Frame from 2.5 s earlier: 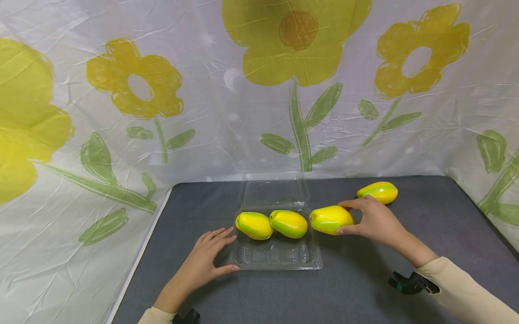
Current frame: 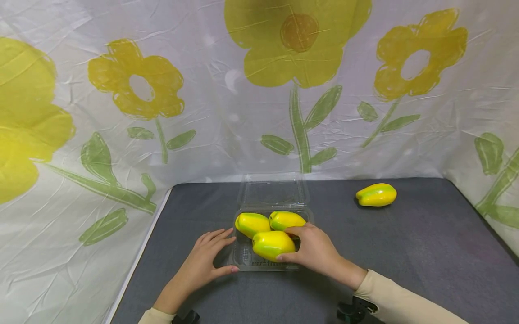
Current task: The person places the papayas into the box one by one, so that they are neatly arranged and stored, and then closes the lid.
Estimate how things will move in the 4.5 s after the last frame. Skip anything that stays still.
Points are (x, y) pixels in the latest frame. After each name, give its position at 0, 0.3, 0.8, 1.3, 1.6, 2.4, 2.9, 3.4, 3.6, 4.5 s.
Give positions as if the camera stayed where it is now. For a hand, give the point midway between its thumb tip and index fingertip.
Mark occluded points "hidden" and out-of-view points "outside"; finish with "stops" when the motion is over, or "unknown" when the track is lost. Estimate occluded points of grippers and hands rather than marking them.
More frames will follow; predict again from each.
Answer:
yellow-green papaya: (274, 246) (270, 247) (264, 246) (259, 248) (256, 249) stops
right hand: (275, 245) (271, 246) (266, 247) (260, 247) (257, 248) (255, 250) (257, 248) (260, 249) (262, 248) (286, 236)

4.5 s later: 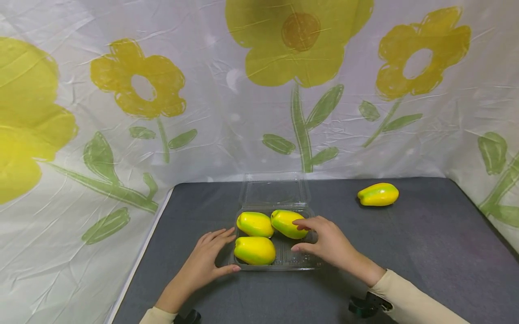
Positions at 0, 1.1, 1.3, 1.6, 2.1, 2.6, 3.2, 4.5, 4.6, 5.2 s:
right hand: (287, 236) (335, 216) (341, 213) (349, 209) (363, 199) (369, 194) (373, 192) (377, 193) stops

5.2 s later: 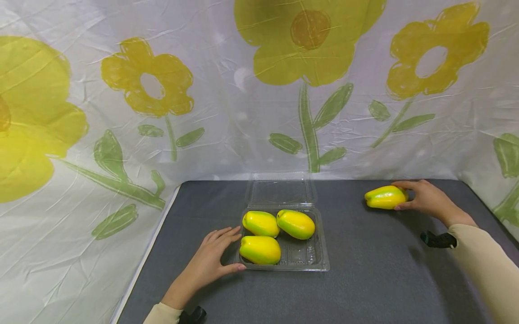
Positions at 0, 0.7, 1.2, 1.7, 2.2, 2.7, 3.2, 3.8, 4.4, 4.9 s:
yellow-green papaya: (386, 197) (379, 201) (373, 203) (365, 208) (356, 212) (350, 217) (343, 220) (331, 225) (318, 228) (309, 233)
right hand: (386, 196) (380, 200) (374, 204) (368, 208) (360, 212) (353, 217) (345, 220) (334, 225) (320, 228) (310, 233)

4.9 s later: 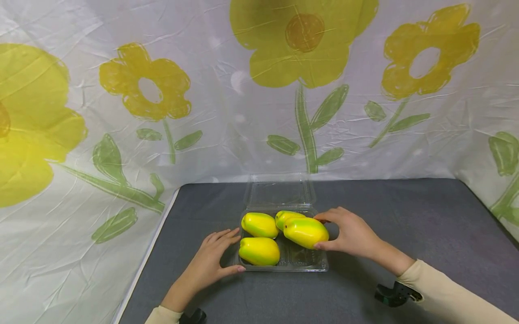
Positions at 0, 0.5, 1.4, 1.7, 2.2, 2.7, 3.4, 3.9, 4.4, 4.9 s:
yellow-green papaya: (307, 233) (301, 238) (297, 245) stops
right hand: (308, 233) (303, 238) (298, 245) (297, 248) (296, 249) (297, 249) (298, 250) (299, 248) (309, 221) (312, 204)

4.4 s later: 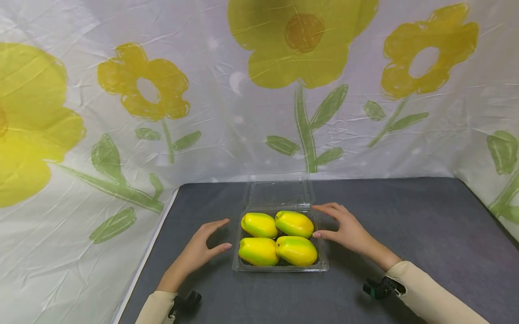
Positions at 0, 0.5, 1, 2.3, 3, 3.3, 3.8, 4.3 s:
clear plastic clamshell box: (281, 229) (281, 229) (281, 229) (280, 229) (280, 227) (280, 223) (280, 218) (282, 218)
left hand: (226, 233) (232, 214) (238, 205) unknown
right hand: (308, 221) (311, 204) (310, 200) (309, 200) (310, 196) (309, 193) (310, 187) (311, 184)

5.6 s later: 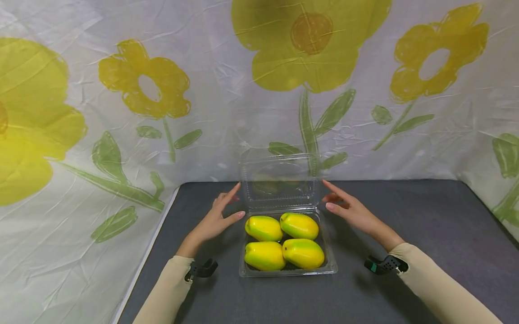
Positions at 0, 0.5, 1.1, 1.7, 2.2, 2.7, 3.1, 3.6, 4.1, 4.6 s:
left hand: (237, 199) (237, 199) (235, 202) (230, 212) (234, 214) (237, 223) (239, 231) (240, 235) stops
right hand: (320, 192) (319, 193) (322, 199) (325, 211) (324, 217) (322, 223) (319, 230) stops

